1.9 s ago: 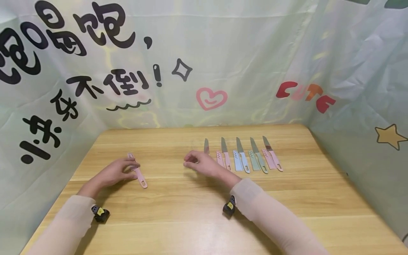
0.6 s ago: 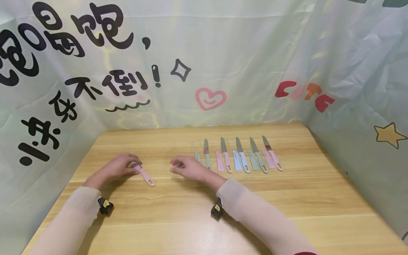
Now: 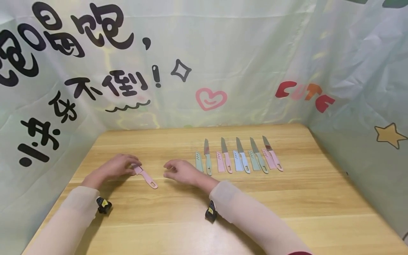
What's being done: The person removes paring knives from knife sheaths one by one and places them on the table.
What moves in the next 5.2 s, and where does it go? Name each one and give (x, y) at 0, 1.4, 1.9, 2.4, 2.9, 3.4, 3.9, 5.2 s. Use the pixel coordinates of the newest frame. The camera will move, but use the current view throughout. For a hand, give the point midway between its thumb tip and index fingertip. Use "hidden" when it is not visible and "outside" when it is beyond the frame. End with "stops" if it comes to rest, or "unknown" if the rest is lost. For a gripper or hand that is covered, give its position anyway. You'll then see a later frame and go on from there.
pink-handled paring knife: (146, 177) (157, 170) (156, 172) (157, 175) (159, 173) (160, 171) (161, 170) (167, 175)
pink knife sheath: (138, 169) (142, 172) (143, 173) (147, 175) (147, 173) (146, 168) (145, 166) (151, 171)
left hand: (140, 170) (145, 175) (150, 175) (151, 176) (145, 166) (143, 162) (139, 159) (150, 166)

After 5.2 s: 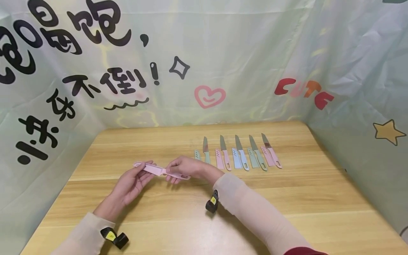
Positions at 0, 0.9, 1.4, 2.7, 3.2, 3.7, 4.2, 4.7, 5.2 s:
pink-handled paring knife: (166, 172) (171, 173) (176, 173) (188, 170) (188, 162) (189, 155) stops
pink knife sheath: (150, 169) (150, 169) (148, 168) (142, 164) (144, 160) (150, 158) (158, 156) (161, 157) (165, 158)
left hand: (149, 164) (149, 164) (147, 163) (141, 159) (144, 156) (152, 152) (158, 151) (162, 151) (166, 152)
right hand: (169, 175) (176, 175) (180, 175) (193, 172) (192, 164) (192, 157) stops

